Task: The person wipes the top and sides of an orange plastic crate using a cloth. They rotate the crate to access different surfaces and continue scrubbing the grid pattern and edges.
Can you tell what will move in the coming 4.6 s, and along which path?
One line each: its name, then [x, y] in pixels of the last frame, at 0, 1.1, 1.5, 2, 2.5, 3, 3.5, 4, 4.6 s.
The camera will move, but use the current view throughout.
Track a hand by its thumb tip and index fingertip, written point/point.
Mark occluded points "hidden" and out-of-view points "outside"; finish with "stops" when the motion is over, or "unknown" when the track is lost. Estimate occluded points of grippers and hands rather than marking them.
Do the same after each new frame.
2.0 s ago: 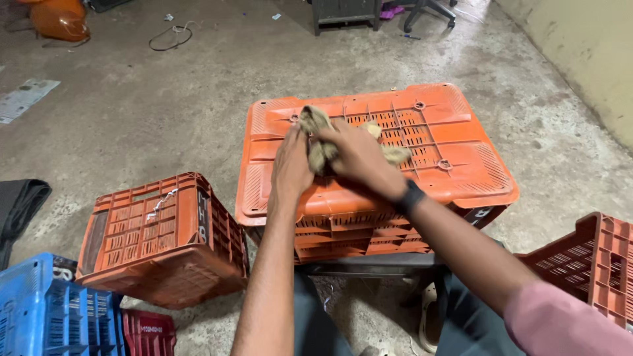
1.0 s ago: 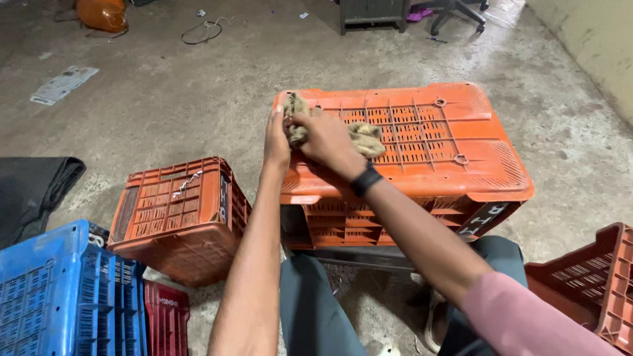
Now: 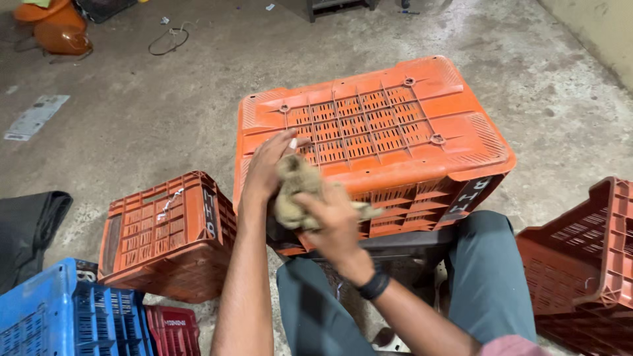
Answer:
beige cloth: [302, 193] [302, 144] [379, 103] [327, 115] [380, 82] [319, 131] [343, 77] [243, 96] [441, 66]
left hand: [294, 144]/[302, 139] [265, 136]/[271, 131] [295, 140]/[288, 130] [320, 142]/[310, 121] [333, 145]/[314, 119] [322, 136]/[306, 115] [327, 138]/[310, 117] [300, 123]/[253, 97] [310, 126]/[276, 110]
right hand: [310, 219]/[300, 195] [298, 168]/[288, 156] [391, 95]/[391, 82] [322, 135]/[319, 117] [392, 82]/[386, 65] [319, 155]/[320, 141] [355, 82]/[345, 68] [246, 106]/[244, 100] [453, 88]/[447, 69]

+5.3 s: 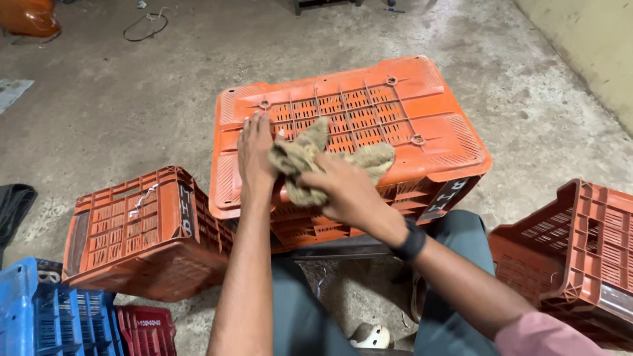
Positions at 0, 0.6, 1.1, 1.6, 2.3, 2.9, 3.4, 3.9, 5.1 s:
orange plastic crate: [346, 150] [346, 150] [346, 150] [343, 157] [332, 166] [334, 144] [331, 146] stops
beige cloth: [316, 163] [348, 185] [362, 244] [483, 176] [501, 111] [457, 81] [467, 100] [415, 97] [433, 92]
left hand: [278, 139]/[265, 110] [277, 133]/[262, 113] [249, 135]/[243, 109] [218, 227]/[226, 211] [166, 147]/[193, 160] [203, 113]/[194, 128] [201, 104]/[185, 119] [378, 108]/[377, 81] [392, 95]/[347, 81]
right hand: [320, 200]/[304, 179] [337, 215]/[340, 197] [373, 263]/[381, 239] [488, 162]/[499, 148] [512, 102]/[501, 96] [468, 88]/[472, 73] [478, 112]/[489, 87] [434, 123]/[426, 101] [441, 118]/[435, 84]

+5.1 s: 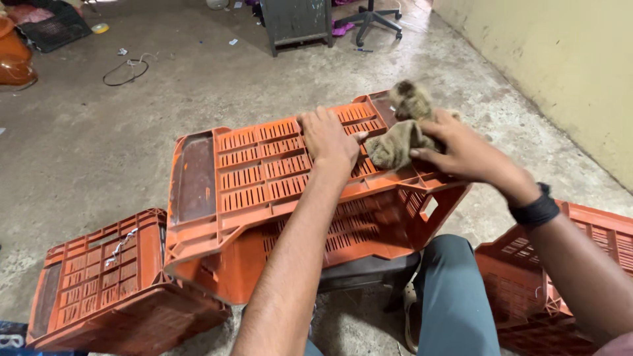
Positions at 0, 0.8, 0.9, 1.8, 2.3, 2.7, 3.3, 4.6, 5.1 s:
beige cloth: [404, 131] [366, 102] [379, 114] [375, 108] [383, 131] [358, 112] [353, 139] [341, 111] [334, 116]
left hand: [366, 133]/[322, 121] [352, 136]/[325, 116] [353, 136]/[326, 113] [339, 139]/[329, 119] [332, 146]/[328, 120] [331, 144]/[327, 120] [318, 142]/[327, 116] [315, 143]/[316, 135] [321, 132]/[318, 121]
right hand: [413, 155]/[405, 123] [379, 104]/[371, 88] [387, 120]/[384, 105] [388, 109]/[388, 97] [398, 142]/[397, 120] [360, 106]/[358, 86] [366, 157]/[365, 137] [341, 107]/[339, 91] [340, 146]/[329, 109]

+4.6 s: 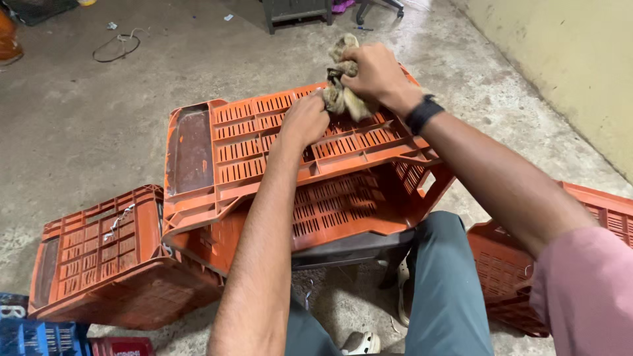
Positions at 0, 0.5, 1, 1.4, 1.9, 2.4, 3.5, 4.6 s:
beige cloth: [344, 81] [338, 84] [338, 88] [332, 107] [313, 70] [345, 113] [335, 114] [333, 111]
left hand: [317, 114]/[318, 107] [324, 101]/[321, 90] [295, 114]/[283, 87] [300, 112]/[287, 85] [297, 110]/[286, 84] [299, 115]/[287, 82] [295, 108]/[291, 90] [290, 108]/[287, 85]
right hand: [344, 76]/[342, 60] [343, 115]/[333, 77] [331, 116]/[329, 94] [339, 132]/[329, 107] [314, 90]/[311, 70] [348, 145]/[342, 116] [337, 146]/[326, 115] [333, 146]/[331, 115]

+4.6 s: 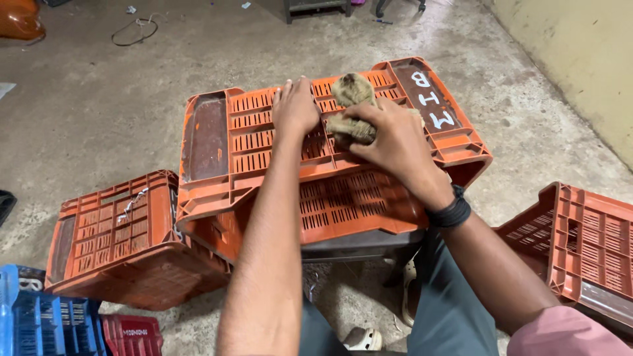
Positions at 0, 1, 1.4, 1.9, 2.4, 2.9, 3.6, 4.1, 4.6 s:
beige cloth: [352, 109] [302, 71] [311, 93] [311, 113] [292, 81] [309, 120] [292, 92] [302, 120] [296, 67]
left hand: [306, 103]/[305, 80] [289, 119]/[279, 96] [292, 117]/[281, 94] [286, 117]/[284, 99] [289, 119]/[277, 97] [281, 114]/[283, 102] [268, 89]/[266, 89] [269, 92]/[266, 85] [253, 81]/[250, 68]
right hand: [350, 144]/[350, 112] [293, 92]/[294, 68] [301, 122]/[305, 94] [315, 140]/[308, 106] [285, 97]/[286, 72] [308, 157]/[306, 124] [284, 112]/[286, 88] [302, 149]/[301, 120] [285, 76]/[284, 53]

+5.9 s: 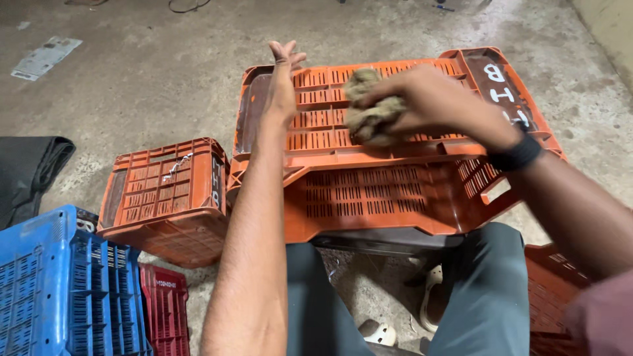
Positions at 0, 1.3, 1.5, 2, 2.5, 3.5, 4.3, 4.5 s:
orange plastic crate: [391, 146] [391, 146] [391, 146] [391, 146] [391, 146] [391, 146] [387, 157] [370, 161]
beige cloth: [372, 109] [309, 132] [369, 127] [352, 106] [381, 99] [424, 74] [550, 161] [565, 194]
left hand: [272, 50]/[289, 42] [242, 50]/[287, 40] [260, 49]/[290, 41] [283, 50]/[302, 47] [290, 52]/[306, 52] [267, 56]/[269, 51] [315, 92]/[291, 68] [238, 106]/[199, 105]
right hand: [388, 135]/[365, 105] [317, 147]/[301, 117] [380, 137]/[363, 105] [351, 112]/[342, 84] [387, 104]/[380, 75] [431, 63]/[433, 39] [577, 175]/[580, 158] [597, 200]/[600, 180]

